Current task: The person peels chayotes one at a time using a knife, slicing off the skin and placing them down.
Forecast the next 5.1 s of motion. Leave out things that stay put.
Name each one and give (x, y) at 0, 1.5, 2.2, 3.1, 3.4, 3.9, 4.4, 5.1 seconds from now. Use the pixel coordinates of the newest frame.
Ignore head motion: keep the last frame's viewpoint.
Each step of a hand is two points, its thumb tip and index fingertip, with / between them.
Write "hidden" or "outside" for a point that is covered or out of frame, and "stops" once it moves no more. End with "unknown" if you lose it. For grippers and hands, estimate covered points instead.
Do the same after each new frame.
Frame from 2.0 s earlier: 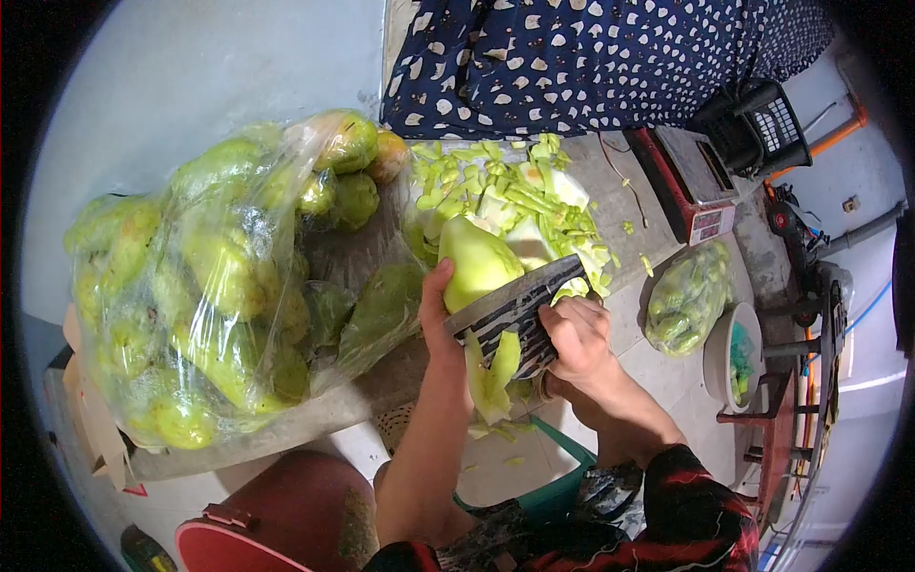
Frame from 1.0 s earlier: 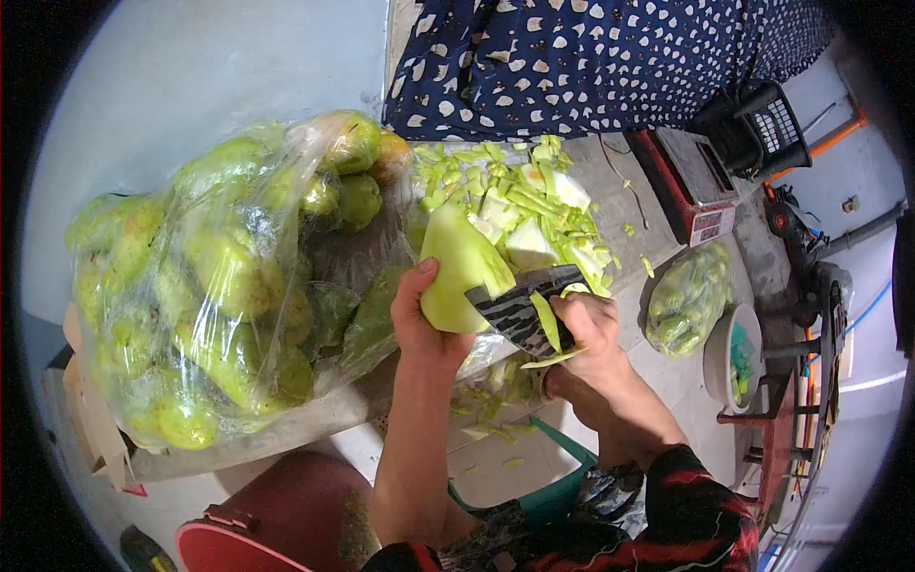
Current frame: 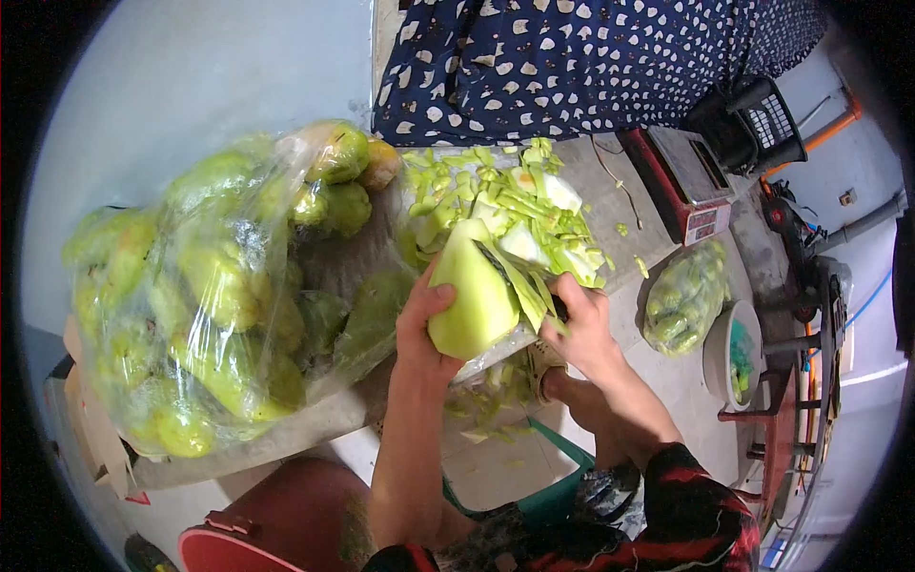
pale green chayote: (470, 292) (450, 272) (466, 291) (447, 272) (447, 277) (442, 275) (435, 269) (443, 269)
black patterned cleaver knife: (523, 279) (503, 313) (521, 279) (555, 238) (559, 244) (520, 281) (485, 321) (495, 319)
left hand: (446, 290)/(469, 249) (418, 268)/(448, 244) (450, 292)/(462, 244) (389, 258)/(426, 235) (402, 266)/(436, 239) (398, 259)/(424, 238) (398, 258)/(418, 241) (413, 257)/(427, 234)
right hand: (544, 308)/(552, 298) (523, 328)/(534, 310) (537, 306)/(546, 292) (551, 254)/(552, 251) (605, 220)/(569, 262) (538, 316)/(548, 292) (515, 329)/(517, 316) (530, 325)/(530, 318)

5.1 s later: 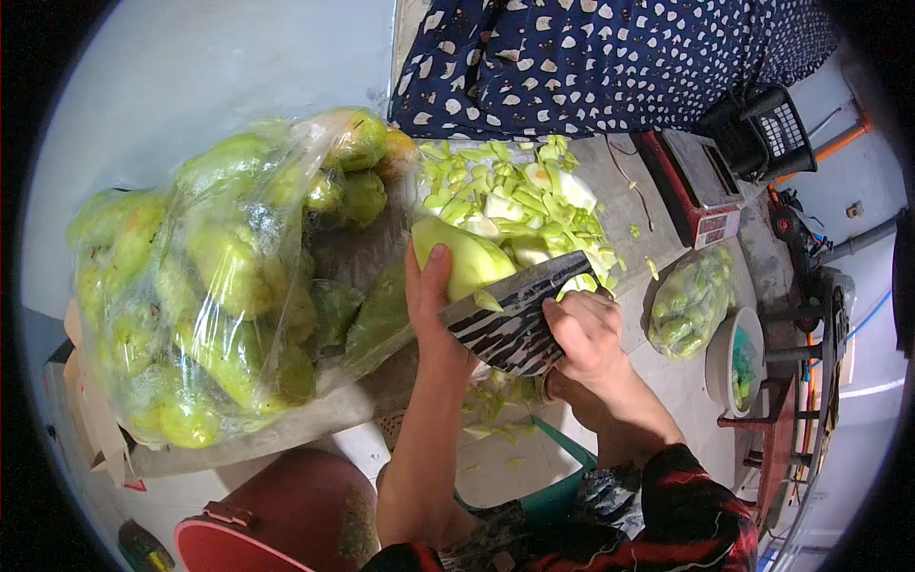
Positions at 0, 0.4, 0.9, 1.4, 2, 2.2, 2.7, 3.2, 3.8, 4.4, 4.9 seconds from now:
pale green chayote: (463, 262) (466, 263) (472, 267) (489, 288) (484, 279) (464, 274) (465, 268) (467, 267) (458, 273) (472, 274) (498, 293)
black patterned cleaver knife: (515, 315) (519, 310) (525, 311) (536, 277) (562, 241) (576, 234) (507, 326) (507, 322) (529, 291) (522, 302) (544, 265)
left hand: (435, 248)/(448, 226) (444, 253)/(442, 223) (450, 255)/(457, 222) (470, 269)/(469, 228) (448, 255)/(480, 235) (418, 252)/(458, 231) (416, 246)/(466, 241) (418, 248)/(461, 236) (422, 251)/(431, 215) (460, 264)/(466, 218) (484, 283)/(485, 229)
right hand: (548, 322)/(550, 314) (552, 331)/(555, 306) (546, 335)/(559, 309) (554, 311)/(561, 288) (565, 271)/(579, 274) (560, 255)/(570, 268) (531, 324)/(546, 326) (531, 317)/(550, 330) (539, 308)/(550, 284) (532, 318)/(550, 300) (550, 274)/(560, 266)

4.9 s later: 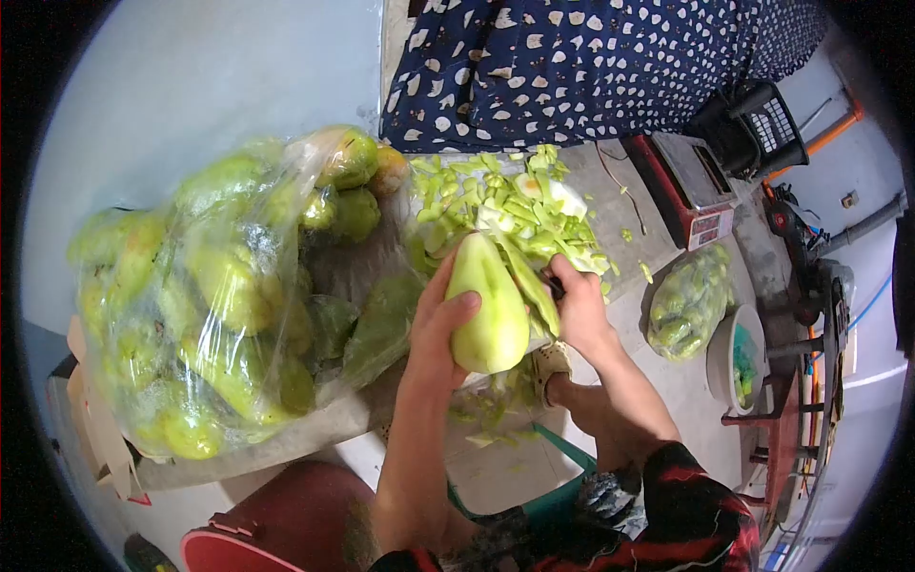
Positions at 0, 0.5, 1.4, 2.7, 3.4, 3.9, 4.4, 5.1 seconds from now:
pale green chayote: (488, 305) (455, 282) (439, 281) (475, 297) (458, 286) (452, 279) (443, 283) (470, 295)
black patterned cleaver knife: (535, 275) (572, 238) (509, 306) (522, 284) (562, 239) (499, 328) (509, 306) (522, 294)
left hand: (472, 295)/(474, 242) (404, 263)/(444, 245) (395, 268)/(430, 246) (454, 285)/(460, 236) (416, 264)/(449, 246) (405, 272)/(457, 252) (399, 270)/(437, 245) (424, 274)/(467, 254)
right hand: (540, 283)/(550, 275) (564, 261)/(572, 268) (532, 328)/(533, 304) (548, 305)/(548, 290) (552, 263)/(556, 265) (527, 336)/(531, 319) (523, 336)/(536, 305) (542, 305)/(549, 298)

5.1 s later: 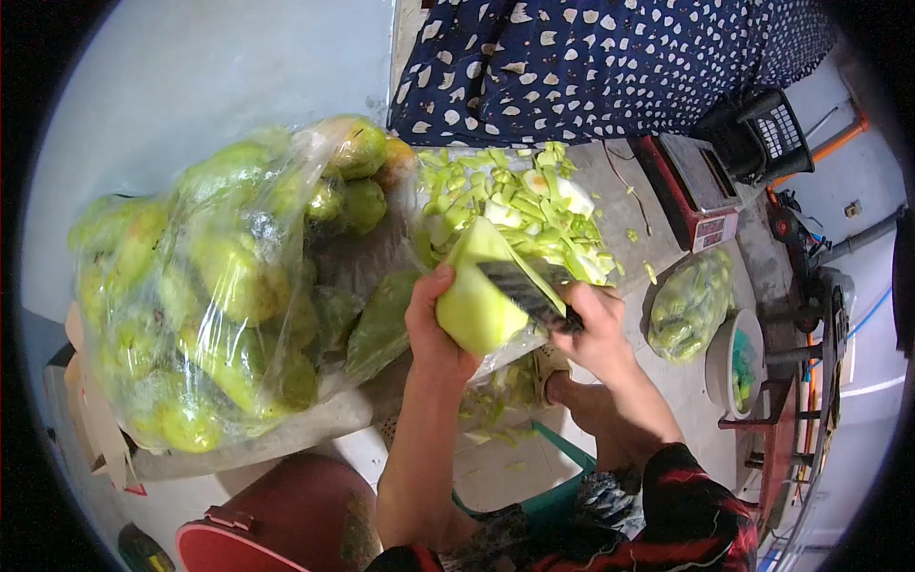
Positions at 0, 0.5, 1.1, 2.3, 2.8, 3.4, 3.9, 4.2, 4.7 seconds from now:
pale green chayote: (479, 290) (469, 280) (461, 270) (480, 290) (464, 282) (453, 268) (468, 276) (476, 297) (490, 297)
black patterned cleaver knife: (530, 290) (570, 239) (508, 324) (531, 284) (616, 235) (577, 273) (544, 355) (533, 353) (523, 346)
left hand: (433, 268)/(476, 248) (424, 258)/(465, 233) (415, 265)/(466, 236) (431, 275)/(477, 246) (419, 271)/(472, 229) (388, 251)/(432, 219) (413, 245)/(451, 228) (446, 248)/(451, 235) (455, 248)/(463, 239)
right hand: (550, 302)/(558, 296) (561, 261)/(571, 270) (535, 337)/(540, 312) (555, 299)/(564, 294) (600, 254)/(609, 258) (586, 311)/(601, 299) (548, 386)/(560, 383) (536, 382)/(548, 379) (527, 375)/(542, 384)

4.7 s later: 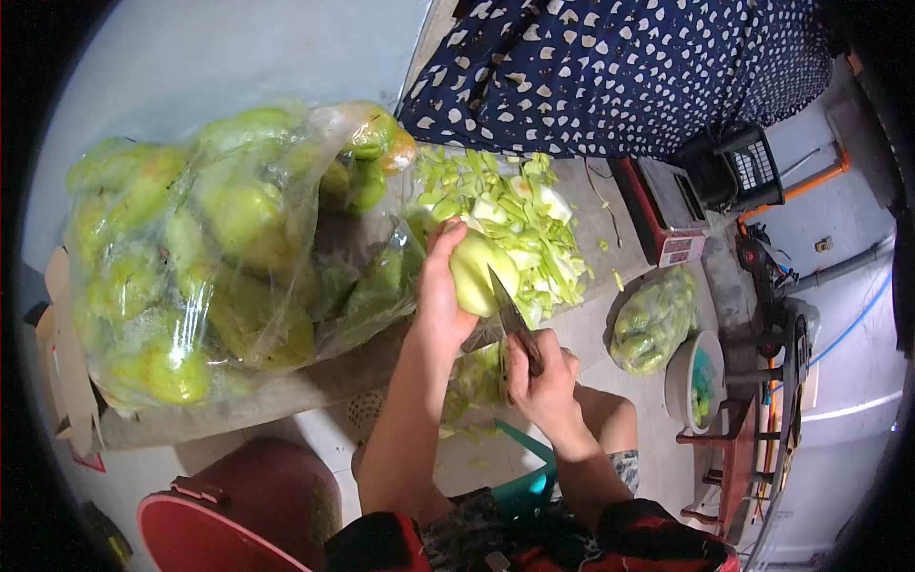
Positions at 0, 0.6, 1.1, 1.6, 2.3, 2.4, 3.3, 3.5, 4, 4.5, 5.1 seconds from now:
pale green chayote: (482, 273) (482, 277) (479, 287) (488, 294) (531, 299) (538, 297) (551, 293) (558, 284) (557, 296) (556, 302) (567, 302)
black patterned cleaver knife: (510, 315) (513, 315) (529, 327) (528, 320) (586, 302) (592, 305) (585, 300) (582, 295) (579, 302) (569, 309) (562, 324)
left hand: (456, 226)/(462, 220) (460, 232)/(459, 225) (458, 233)/(457, 231) (467, 234)/(469, 235) (516, 289)/(526, 257) (530, 299)/(537, 263) (550, 292)/(547, 255) (554, 288)/(550, 254) (558, 303)/(553, 263) (563, 309)/(557, 278) (565, 311)/(562, 278)
right hand: (513, 341)/(526, 350) (515, 346)/(529, 355) (517, 355)/(536, 370) (514, 341)/(528, 355) (555, 358)/(571, 356) (551, 352)/(567, 353) (558, 346)/(559, 334) (554, 340)/(556, 314) (556, 349)/(556, 331) (549, 357)/(547, 334) (562, 358)/(556, 328)

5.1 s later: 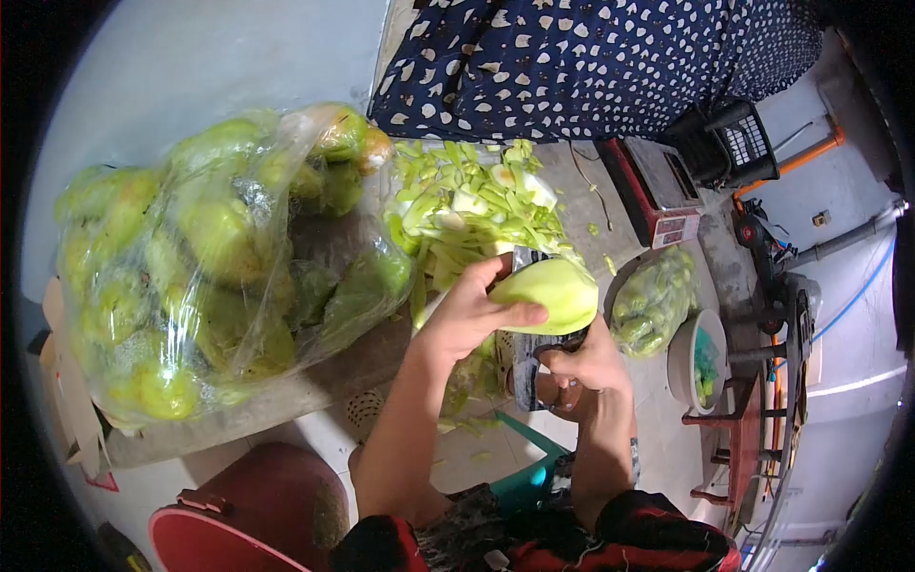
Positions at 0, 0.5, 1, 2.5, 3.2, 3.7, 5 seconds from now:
pale green chayote: (546, 296) (536, 290) (534, 291) (444, 252) (490, 267) (403, 237) (441, 246)
black patterned cleaver knife: (545, 317) (537, 333) (535, 337) (521, 231) (543, 178) (489, 256) (488, 251)
peeled chayote half: hidden hidden (550, 291) (451, 189) stops
left hand: (542, 306)/(541, 270) (516, 264)/(539, 244) (517, 263)/(537, 236) (384, 231)/(408, 204) (457, 245)/(499, 243) (368, 213)/(402, 206) (410, 218)/(439, 227)
right hand: (547, 354)/(539, 322) (530, 359)/(524, 329) (528, 364)/(525, 323) (493, 271)/(512, 246) (533, 218)/(546, 208) (508, 263)/(522, 284) (494, 262)/(504, 283)

